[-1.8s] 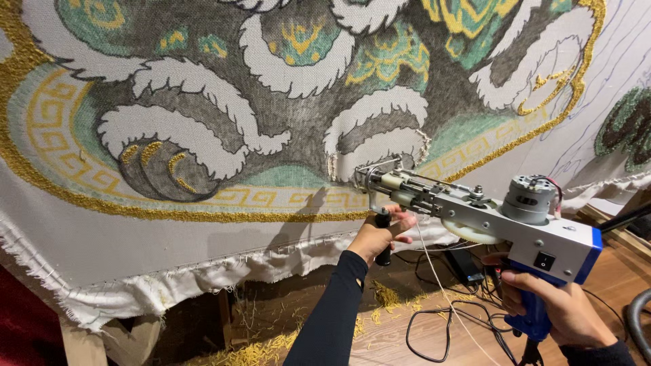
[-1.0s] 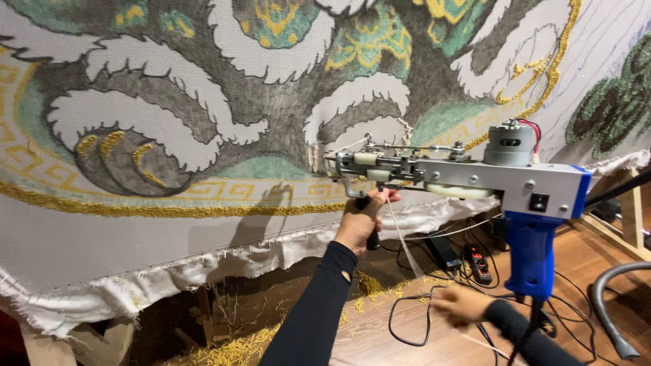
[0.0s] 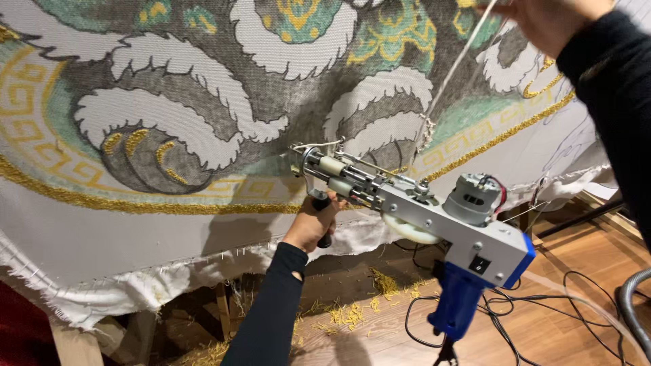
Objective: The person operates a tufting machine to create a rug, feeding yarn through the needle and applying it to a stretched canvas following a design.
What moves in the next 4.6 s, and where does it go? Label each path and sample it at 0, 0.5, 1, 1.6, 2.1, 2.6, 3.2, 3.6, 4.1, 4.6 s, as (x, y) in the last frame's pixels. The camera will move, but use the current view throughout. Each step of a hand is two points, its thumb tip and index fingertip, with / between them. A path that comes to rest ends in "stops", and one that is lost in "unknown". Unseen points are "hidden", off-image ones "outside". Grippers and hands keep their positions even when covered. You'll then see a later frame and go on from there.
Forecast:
grey and blue tufting gun: (442, 226) (402, 263) (485, 205) (497, 215) (483, 212) (478, 209) (467, 205) (455, 208) (424, 216) (426, 215)
cream yarn strand: (453, 69) (336, 275) (354, 282) (396, 265) (381, 274) (381, 272) (380, 270) (374, 269) (357, 269) (359, 270)
left hand: (345, 199)/(341, 204) (323, 221)/(315, 219) (377, 194)/(383, 196) (396, 212)/(408, 210) (394, 214)/(400, 217) (391, 215)/(395, 218) (391, 207)/(387, 211) (383, 199)/(379, 204) (358, 200)/(356, 210) (357, 198)/(347, 214)
right hand: outside (459, 281)/(433, 251) (521, 245)/(482, 249) (510, 248)/(503, 254) (495, 243)/(483, 251) (490, 240)/(482, 249) (480, 235)/(477, 242) (464, 242)/(466, 243) (433, 256)/(439, 250) (424, 257)/(430, 263)

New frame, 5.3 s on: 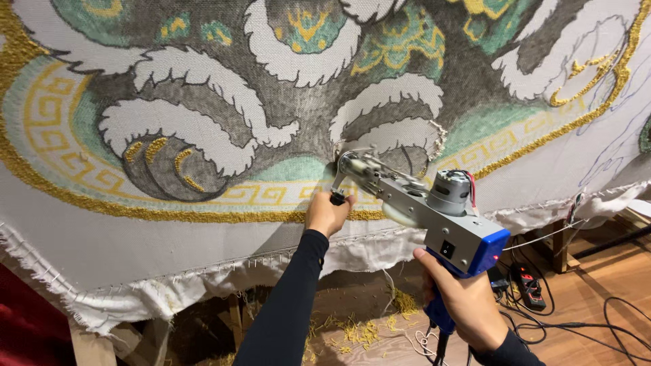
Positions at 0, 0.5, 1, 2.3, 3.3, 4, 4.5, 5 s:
grey and blue tufting gun: (429, 218) (430, 207) (442, 198) (526, 199) (499, 214) (494, 209) stops
cream yarn strand: (389, 283) (389, 280) (389, 267) (394, 275) (390, 279) (391, 272) stops
left hand: (354, 197)/(347, 207) (354, 186)/(342, 199) (367, 184)/(357, 197) (360, 168)/(371, 173) (416, 216)/(409, 206) (407, 214)/(401, 220) (412, 212)/(399, 222) (413, 211)/(398, 220)
right hand: (422, 257)/(427, 268) (417, 245)/(422, 254) (435, 238)/(439, 245) (541, 243)/(523, 245) (511, 253)/(495, 254) (504, 246)/(487, 249) (509, 247)/(500, 252) (505, 243)/(489, 246)

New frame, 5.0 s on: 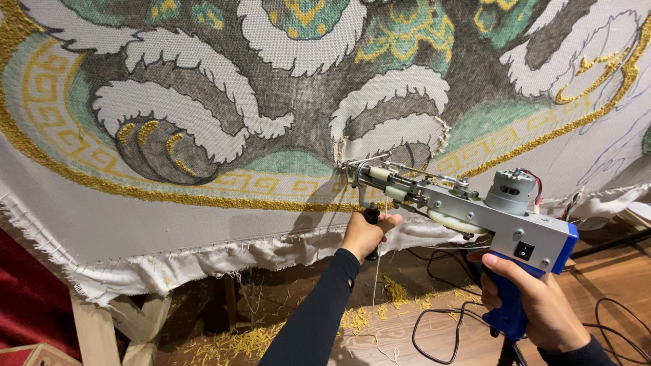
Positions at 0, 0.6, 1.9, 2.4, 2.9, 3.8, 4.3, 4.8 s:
grey and blue tufting gun: (485, 218) (468, 213) (419, 220) (417, 214) (422, 207) (492, 185) (532, 201) (531, 196)
cream yarn strand: (376, 277) (372, 275) (364, 276) (374, 274) (373, 271) (430, 254) (446, 270) (432, 275)
left hand: (400, 216)/(384, 225) (390, 206)/(385, 202) (348, 190)/(340, 207) (346, 185)/(339, 200) (345, 180)/(337, 197) (398, 187)/(395, 179) (428, 206)/(426, 201) (431, 207)/(425, 203)
right hand: (489, 260)/(474, 261) (469, 253)/(476, 255) (399, 257)/(403, 267) (395, 252)/(400, 260) (394, 245)/(400, 255) (493, 234)/(485, 233) (549, 255)/(550, 261) (553, 245)/(535, 249)

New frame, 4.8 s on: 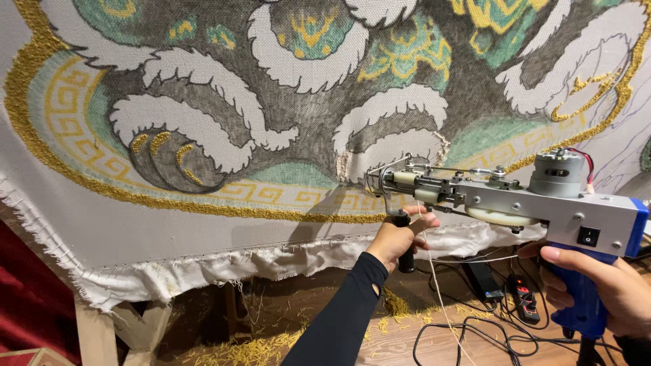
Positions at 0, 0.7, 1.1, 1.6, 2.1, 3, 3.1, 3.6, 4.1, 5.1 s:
grey and blue tufting gun: (527, 206) (511, 220) (503, 225) (498, 225) (491, 225) (481, 222) (479, 221) (457, 223) (417, 234) (407, 229)
cream yarn strand: (435, 283) (432, 285) (421, 286) (418, 289) (417, 291) (415, 291) (416, 291) (416, 289) (406, 286) hidden
left hand: (433, 218)/(427, 213) (405, 233)/(411, 213) (412, 226)/(406, 215) (406, 225)/(413, 224) (405, 231)/(410, 235) (401, 228)/(402, 228) (400, 226)/(401, 226) (386, 224)/(385, 228) (361, 219)/(350, 233) (349, 216)/(334, 227)
right hand: (550, 253)/(532, 257) (525, 266)/(525, 273) (519, 267)/(525, 282) (515, 269)/(502, 270) (506, 270)/(495, 271) (489, 258)/(489, 268) (491, 264)/(494, 272) (461, 268)/(467, 276) (423, 279)/(427, 259) (404, 269)/(415, 260)

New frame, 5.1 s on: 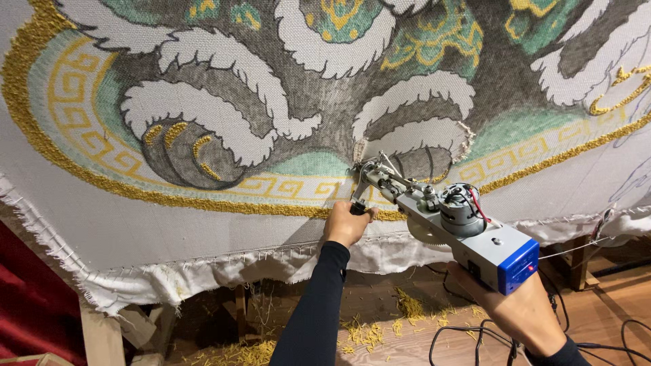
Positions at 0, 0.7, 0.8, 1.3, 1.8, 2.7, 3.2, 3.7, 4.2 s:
grey and blue tufting gun: (448, 226) (451, 229) (452, 229) (453, 228) (453, 227) (458, 223) (462, 215) (539, 193) (573, 211)
cream yarn strand: hidden (417, 283) (401, 280) (417, 281) hidden hidden hidden (484, 275) (487, 280)
left hand: (379, 210)/(363, 223) (373, 206)/(359, 215) (374, 206)/(359, 215) (371, 203)/(355, 208) (368, 201)/(354, 211) (369, 192)/(355, 199) (374, 186)/(361, 194) (443, 192)/(434, 181) (468, 217)/(470, 219)
right hand: (452, 269)/(463, 259) (446, 273)/(451, 281) (446, 273)/(453, 280) (444, 269)/(448, 278) (439, 266)/(443, 273) (440, 261)/(445, 270) (442, 258)/(446, 268) (550, 243)/(537, 240) (592, 263)/(597, 278)

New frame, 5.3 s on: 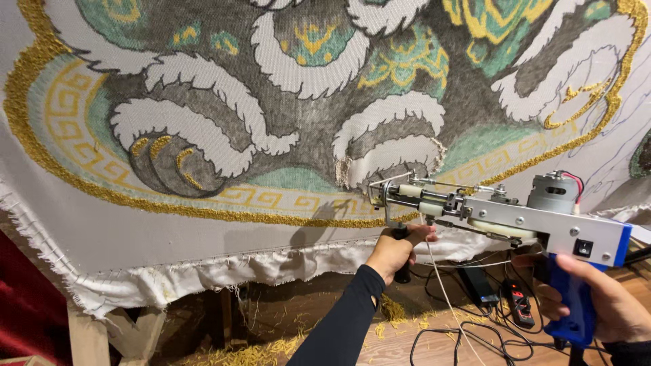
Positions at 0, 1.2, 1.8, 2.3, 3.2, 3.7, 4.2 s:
grey and blue tufting gun: (527, 221) (456, 162) (376, 152) (429, 179) (421, 185) (425, 188) (371, 189)
cream yarn strand: (441, 285) (396, 280) (334, 327) (378, 316) (647, 312) (405, 286) hidden
left hand: (427, 227)/(432, 231) (340, 180)/(351, 180) (264, 176)/(278, 177) (314, 184)/(324, 183) (315, 189)/(319, 192) (322, 188)/(326, 191) (272, 186)/(276, 185)
right hand: (563, 259)/(522, 265) (590, 191)/(577, 180) (429, 200)/(425, 187) (477, 222)/(470, 204) outside outside unknown

